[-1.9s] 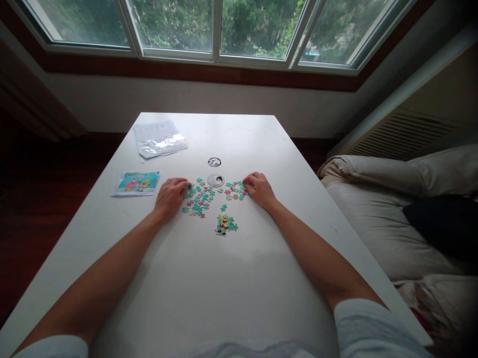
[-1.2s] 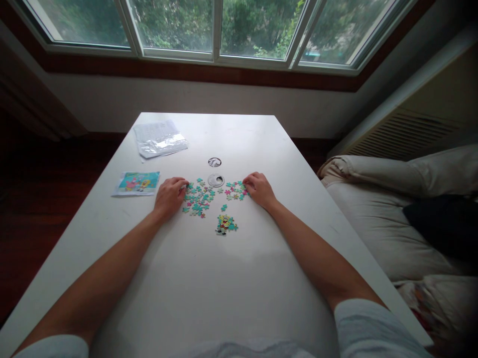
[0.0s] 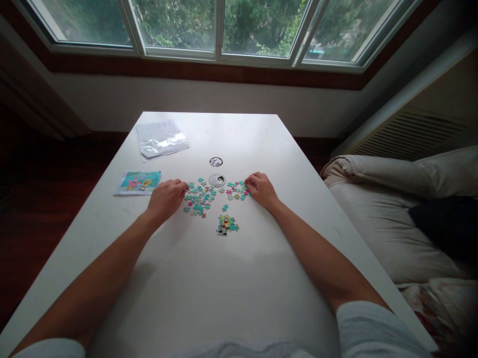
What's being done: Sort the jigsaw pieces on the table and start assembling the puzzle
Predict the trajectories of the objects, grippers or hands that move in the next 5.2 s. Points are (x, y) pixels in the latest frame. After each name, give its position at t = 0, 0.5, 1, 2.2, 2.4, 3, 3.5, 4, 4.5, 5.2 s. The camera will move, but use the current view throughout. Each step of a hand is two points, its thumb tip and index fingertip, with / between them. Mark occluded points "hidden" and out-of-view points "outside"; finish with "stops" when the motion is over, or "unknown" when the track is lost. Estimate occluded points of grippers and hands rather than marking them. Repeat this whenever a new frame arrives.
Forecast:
small teal jigsaw piece: hidden hidden hidden hidden hidden (184, 196) (185, 195) (185, 194) (186, 193) (209, 199)
left hand: (185, 191)/(188, 191) (186, 198)/(185, 197) (185, 199)/(184, 199) (185, 195)/(183, 194) (185, 195)/(185, 193) (185, 197)/(185, 196) (186, 198)/(186, 195) (185, 194)/(189, 192) (185, 193)/(188, 193) (207, 201)/(210, 193)
right hand: (249, 185)/(245, 185) (249, 185)/(245, 185) (249, 185)/(245, 185) (247, 185)/(244, 185) (247, 185)/(244, 185) (247, 185)/(244, 185) (247, 185)/(244, 185) (248, 185)/(244, 185) (248, 184)/(244, 185) (219, 207)/(218, 203)

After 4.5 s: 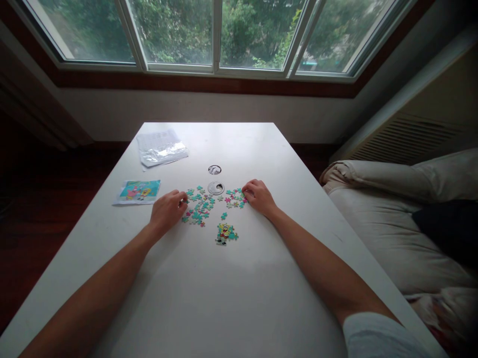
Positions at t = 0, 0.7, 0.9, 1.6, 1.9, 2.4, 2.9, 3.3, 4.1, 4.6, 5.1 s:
partly assembled cartoon puzzle section: (226, 234) (226, 234) (226, 234) (226, 234) (226, 234) (226, 234) (226, 231) (223, 233) (218, 214) (216, 210) (217, 210)
small teal jigsaw piece: (184, 202) (207, 208) (212, 208) (225, 200) (233, 196) (227, 198) (236, 196) (233, 199) (226, 208) (224, 210) hidden
left hand: (183, 202)/(187, 202) (205, 210)/(208, 202) (208, 213)/(211, 206) (193, 203)/(197, 203) (191, 203)/(195, 203) (204, 211)/(208, 210) (221, 242)/(225, 224) (218, 244)/(220, 227) (215, 220)/(216, 207) (216, 216)/(213, 205) (215, 217)/(213, 202)
right hand: (246, 192)/(242, 193) (217, 215)/(215, 212) (216, 213)/(216, 214) (225, 202)/(226, 205) (234, 197)/(235, 201) (228, 202)/(226, 203) (238, 199)/(235, 201) (236, 202)/(233, 204) (226, 210)/(226, 214) (222, 212)/(226, 218) (219, 217)/(222, 219)

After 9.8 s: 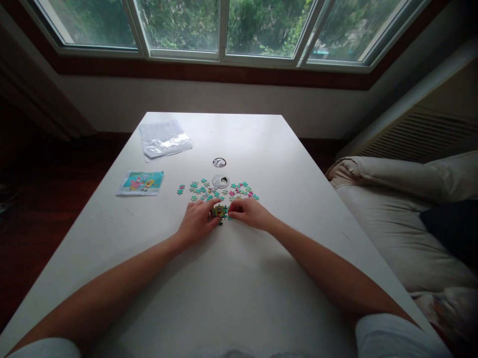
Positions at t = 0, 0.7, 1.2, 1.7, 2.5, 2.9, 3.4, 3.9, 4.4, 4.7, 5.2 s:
partly assembled cartoon puzzle section: (220, 212) (221, 216) (222, 217) (222, 219) (228, 219) (230, 224) (227, 228) (228, 225) stops
left hand: (218, 218)/(222, 202) (220, 220)/(222, 215) (226, 241)/(228, 232) (231, 253)/(235, 234) (235, 260)/(241, 240) (238, 270)/(245, 250) (239, 272)/(244, 251) (239, 273)/(245, 252) (218, 226)/(216, 221) (216, 222)/(217, 223) (218, 225)/(220, 222)
right hand: (230, 214)/(231, 216) (230, 216)/(231, 216) (232, 214)/(230, 212) (230, 215)/(228, 214) (229, 210)/(225, 209) (229, 212)/(223, 209) (221, 222)/(218, 223) (225, 215)/(223, 217) (231, 221)/(229, 216) stops

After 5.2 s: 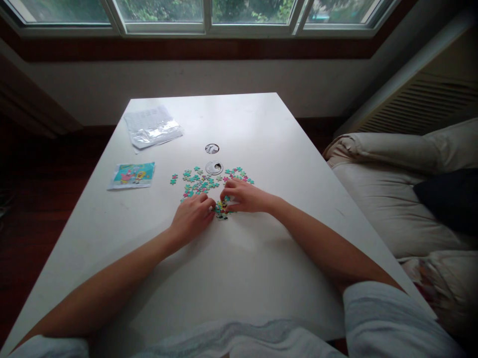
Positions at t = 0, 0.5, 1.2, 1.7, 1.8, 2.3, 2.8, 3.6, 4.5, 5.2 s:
left hand: (212, 211)/(214, 209) (213, 213)/(216, 209) (213, 212)/(215, 208) (211, 207)/(212, 204) (210, 207)/(212, 204) (210, 206)/(210, 203) (229, 238)/(232, 223) (229, 237)/(232, 223) (229, 238)/(233, 224) (205, 203)/(213, 200)
right hand: (227, 209)/(222, 202) (227, 209)/(223, 202) (227, 210)/(223, 203) (227, 209)/(220, 200) (227, 208)/(221, 200) (228, 206)/(221, 201) (227, 199)/(219, 201) stops

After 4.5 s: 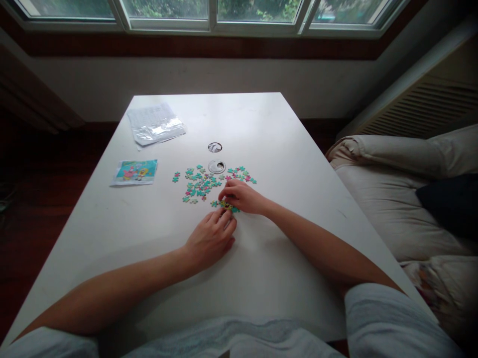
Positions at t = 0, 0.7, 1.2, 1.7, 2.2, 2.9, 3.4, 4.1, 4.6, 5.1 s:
left hand: (231, 237)/(236, 223) (208, 201)/(216, 199) (211, 203)/(209, 203) (205, 204)/(208, 203) (209, 201)/(210, 203) (207, 204)/(209, 203) (207, 205)/(211, 204) (210, 205)/(211, 206) (215, 201)/(215, 200) (215, 197)/(215, 192)

